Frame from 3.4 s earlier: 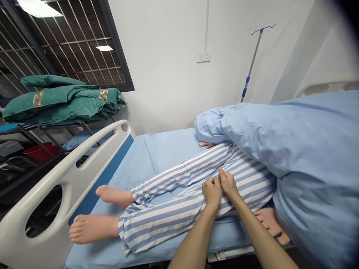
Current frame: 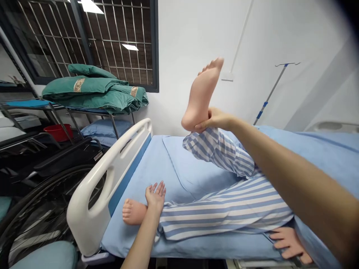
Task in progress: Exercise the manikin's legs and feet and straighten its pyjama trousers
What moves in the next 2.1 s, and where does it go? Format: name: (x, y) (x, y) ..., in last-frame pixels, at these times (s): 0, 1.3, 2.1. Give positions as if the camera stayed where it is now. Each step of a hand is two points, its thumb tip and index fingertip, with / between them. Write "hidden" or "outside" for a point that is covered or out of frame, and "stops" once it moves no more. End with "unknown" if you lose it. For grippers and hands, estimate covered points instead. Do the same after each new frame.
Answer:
manikin's right leg in striped pyjamas: (214, 144) (197, 180) (194, 181)
left hand: (154, 184)/(157, 182) (143, 196)/(150, 191) (125, 210)/(133, 207)
right hand: (198, 129)/(191, 119) (156, 198)/(157, 186) (155, 197)/(159, 188)

